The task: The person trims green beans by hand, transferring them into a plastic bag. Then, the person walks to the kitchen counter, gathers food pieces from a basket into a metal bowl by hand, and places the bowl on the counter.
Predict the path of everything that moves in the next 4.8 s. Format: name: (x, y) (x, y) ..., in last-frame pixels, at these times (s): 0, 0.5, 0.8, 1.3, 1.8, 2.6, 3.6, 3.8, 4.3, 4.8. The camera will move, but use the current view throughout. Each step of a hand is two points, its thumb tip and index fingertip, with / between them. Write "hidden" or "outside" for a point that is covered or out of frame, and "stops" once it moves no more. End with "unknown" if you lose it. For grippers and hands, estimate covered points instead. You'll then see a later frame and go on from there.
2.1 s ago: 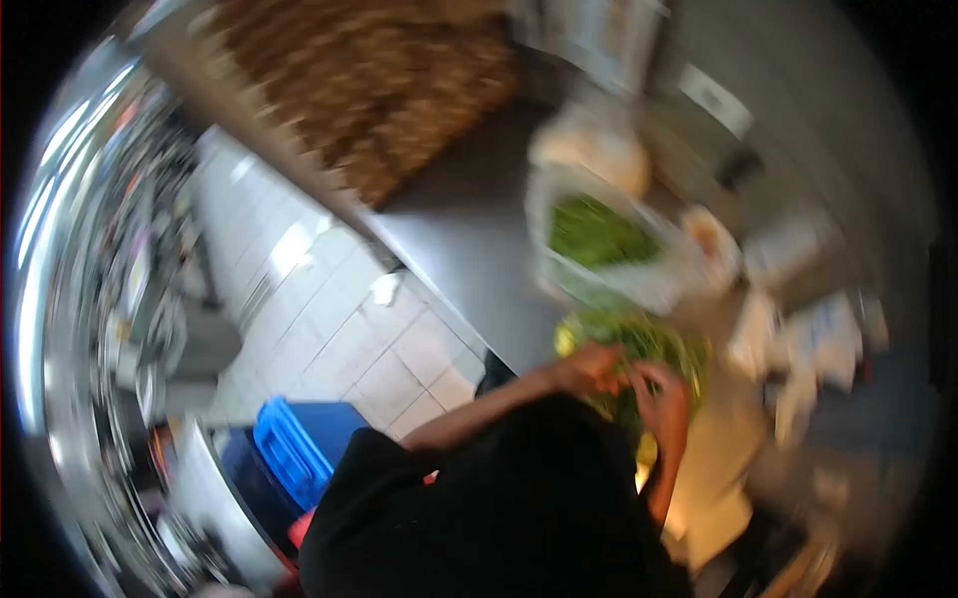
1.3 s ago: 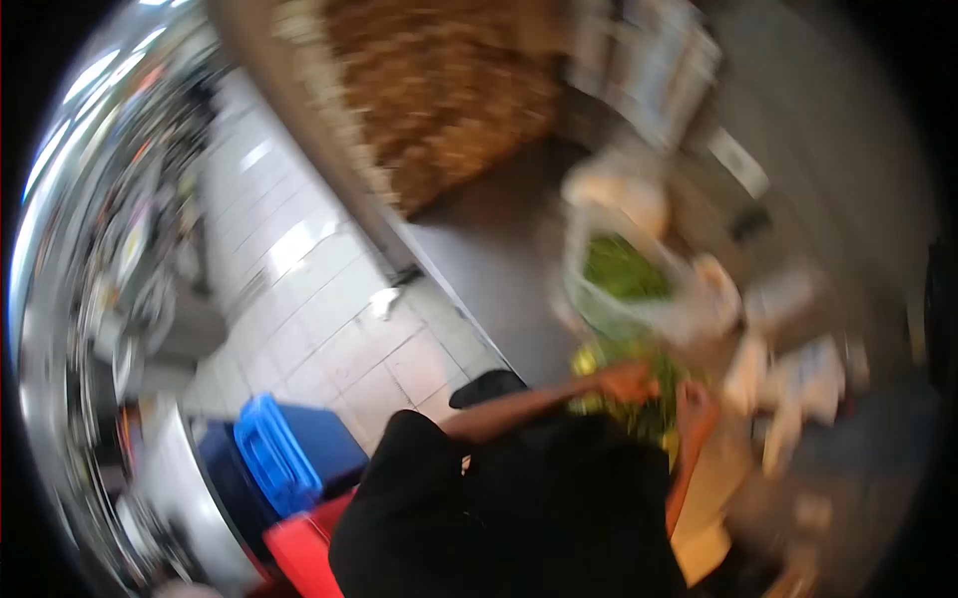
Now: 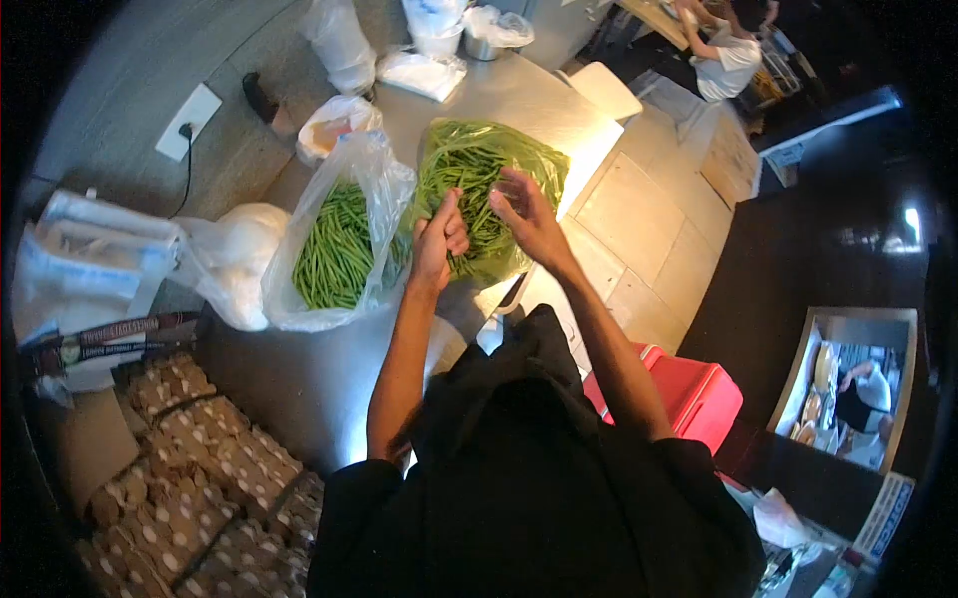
bunch of green beans: (455, 214) (479, 203) (494, 205) (446, 148) (460, 145) (438, 158) (452, 177) (456, 175) (462, 159) (460, 159)
left hand: (451, 191)/(460, 191) (505, 176)/(504, 202) (515, 181)/(517, 204) (452, 145)/(464, 160) (466, 148)/(477, 172) (432, 165)/(443, 178) (469, 173)/(471, 189) (460, 189)/(460, 194) (458, 163)/(454, 162) (468, 160)/(467, 159)
right hand: (495, 191)/(501, 172) (519, 186)/(485, 174) (527, 182)/(499, 167) (494, 96)/(480, 100) (492, 128)/(478, 124) (477, 143)/(471, 140) (486, 143)/(483, 136) (474, 154)/(464, 143) (485, 145)/(476, 128) (489, 146)/(483, 135)

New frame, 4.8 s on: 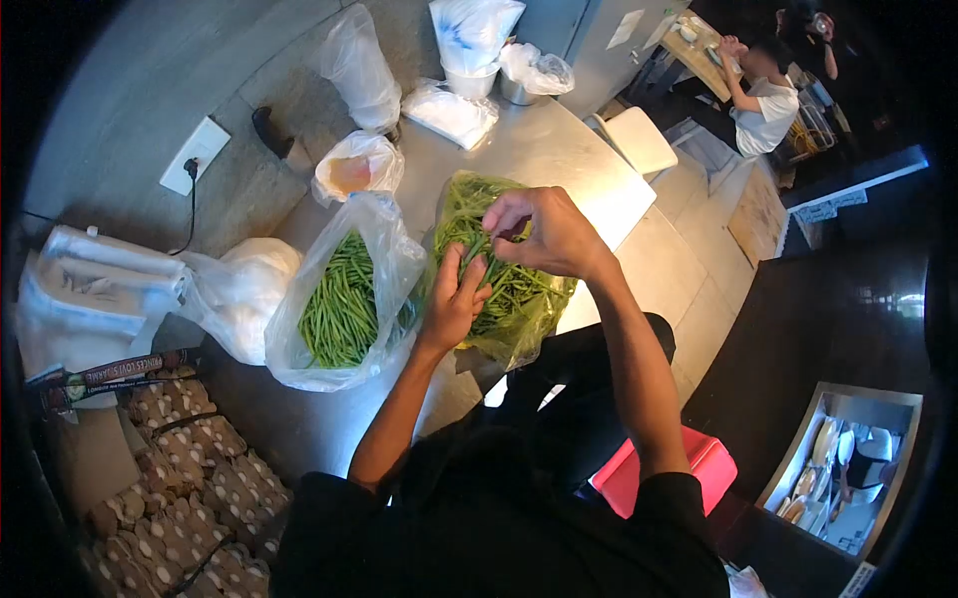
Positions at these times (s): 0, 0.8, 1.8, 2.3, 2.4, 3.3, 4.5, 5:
bunch of green beans: (470, 254) (459, 241) (453, 232) (450, 235) (449, 233) (444, 241) (446, 234) (443, 241)
left hand: (480, 255)/(480, 250) (466, 254)/(450, 230) (456, 237)/(440, 222) (456, 240)/(433, 223) (456, 234)/(432, 220) (448, 244)/(433, 229) (450, 237)/(457, 232) (444, 237)/(428, 223)
right hand: (503, 245)/(498, 230) (493, 238)/(493, 230) (492, 202)/(487, 196) (496, 228)/(491, 224) (497, 225)/(492, 222) (487, 238)/(489, 226) (500, 208)/(490, 196) (501, 232)/(510, 226)

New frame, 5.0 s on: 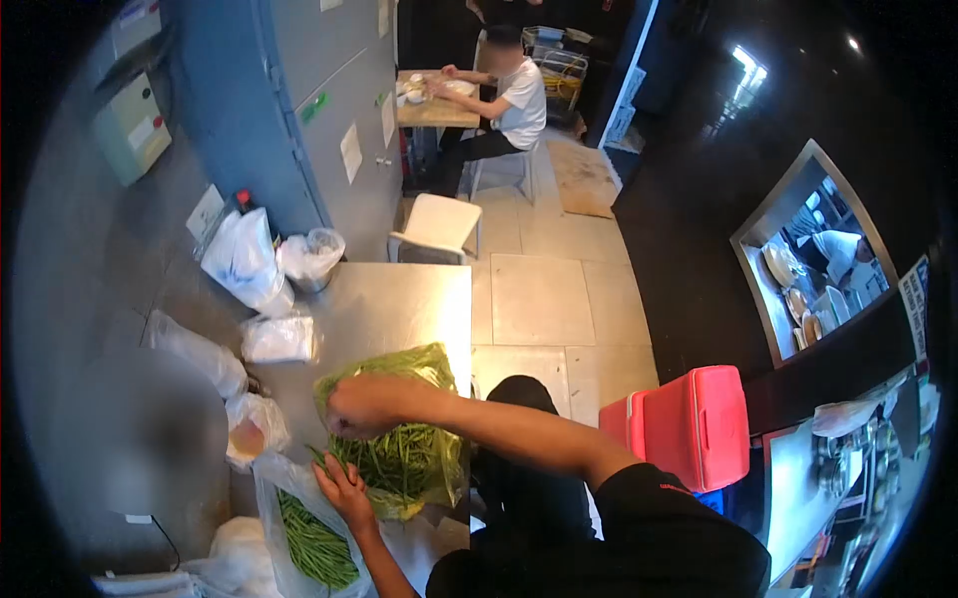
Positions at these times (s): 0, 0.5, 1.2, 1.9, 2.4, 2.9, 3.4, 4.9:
bunch of green beans: (332, 456) (336, 459) (334, 457) (326, 466) (338, 462) (345, 474) stops
left hand: (327, 456)/(316, 448) (333, 457)/(320, 451) (326, 465)/(315, 457) (327, 467)/(330, 459) (343, 466)/(334, 450) (345, 475)/(340, 460) (335, 468)/(326, 459) (334, 470)/(332, 454)
right hand: (352, 431)/(355, 421) (353, 440)/(356, 427) (343, 401)/(341, 399) (318, 446)/(303, 436) (339, 448)/(328, 441) (361, 462)/(356, 458) (348, 422)/(355, 414) (363, 435)/(354, 431)

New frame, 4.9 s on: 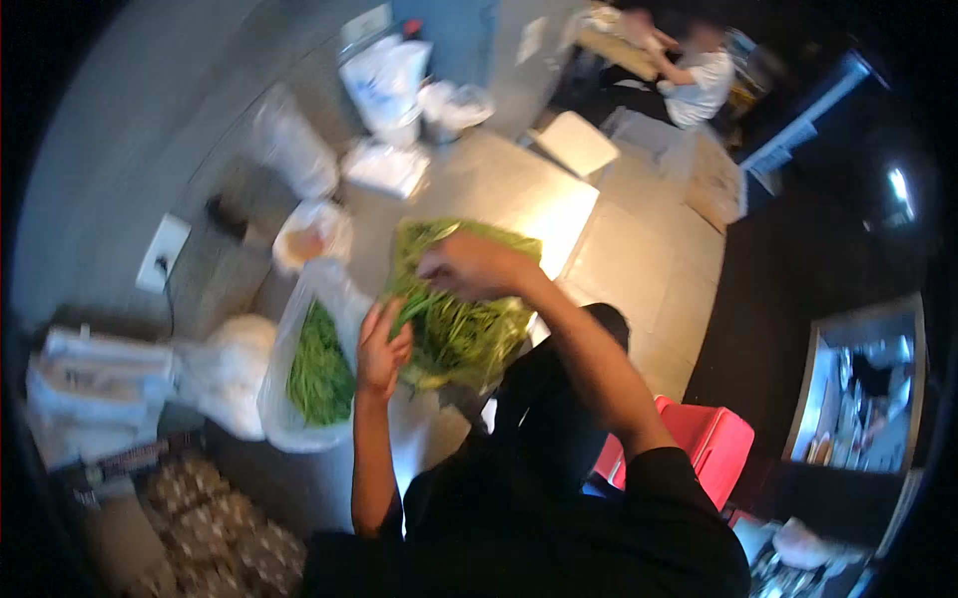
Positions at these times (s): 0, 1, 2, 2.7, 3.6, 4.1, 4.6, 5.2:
bunch of green beans: (406, 308) (425, 324) (411, 321) (416, 309) (399, 323) (389, 264) (352, 267) (404, 299)
left hand: (392, 304)/(395, 290) (432, 321)/(429, 310) (435, 332)/(413, 295) (436, 313)/(416, 292) (409, 343)/(402, 282) (325, 270)/(384, 253) (356, 265)/(385, 268) (418, 304)/(425, 314)
right hand: (443, 283)/(435, 275) (427, 297)/(432, 284) (420, 327)/(418, 316) (403, 270)/(394, 249) (415, 334)/(412, 316) (401, 274)/(408, 282) (384, 285)/(398, 308) (418, 289)/(416, 270)

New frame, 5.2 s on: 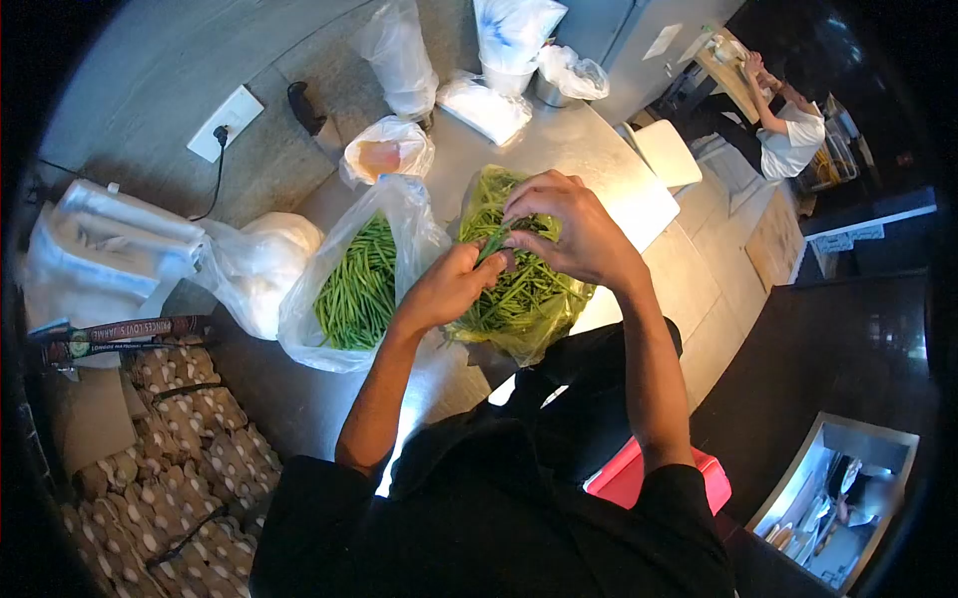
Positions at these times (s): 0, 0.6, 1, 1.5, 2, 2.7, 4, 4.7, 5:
bunch of green beans: (491, 245) (486, 234) (473, 211) (472, 219) (478, 217) stops
left hand: (501, 256)/(501, 268) (497, 238)/(502, 249) (476, 220)/(497, 233) (485, 224)/(494, 225) (488, 223)/(486, 204) (477, 241)/(467, 207) (488, 229)/(496, 225) (486, 223)/(497, 225) (491, 230)/(502, 236)
right hand: (515, 240)/(519, 220) (500, 231)/(509, 212) (536, 195)/(539, 177) (511, 202)/(520, 197) (511, 208)/(530, 208) (492, 235)/(489, 216) (511, 195)/(526, 187) (509, 207)/(524, 202) (525, 193)/(535, 191)

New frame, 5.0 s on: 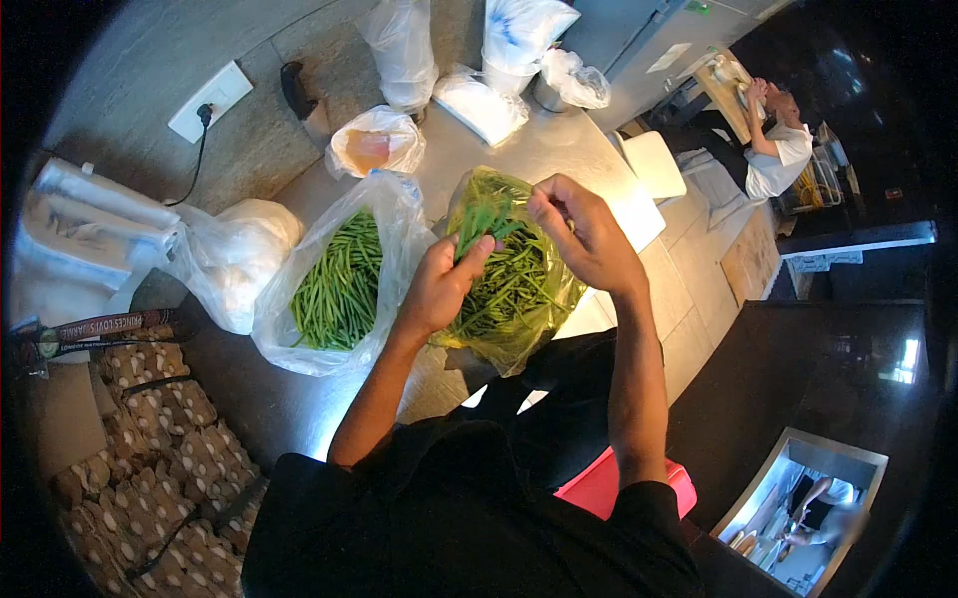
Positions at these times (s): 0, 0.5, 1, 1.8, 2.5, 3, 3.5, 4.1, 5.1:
bunch of green beans: (479, 230) (494, 242) (498, 244) (496, 250) (494, 255) (501, 250) (514, 259) (506, 257) (497, 259)
left hand: (488, 242)/(498, 247) (503, 253)/(506, 249) (506, 256)/(502, 250) (495, 263)/(488, 247) (502, 265)/(504, 253) (508, 258)/(514, 273) (516, 267)/(511, 278) (500, 266)/(506, 261) (499, 265)/(491, 269)
right hand: (531, 209)/(540, 206) (524, 227)/(535, 211) (519, 228)/(533, 217) (517, 246)/(521, 225) (512, 245)/(530, 233) (547, 220)/(582, 224) (537, 231)/(541, 225) (528, 222)/(535, 222) (530, 255)/(535, 241)

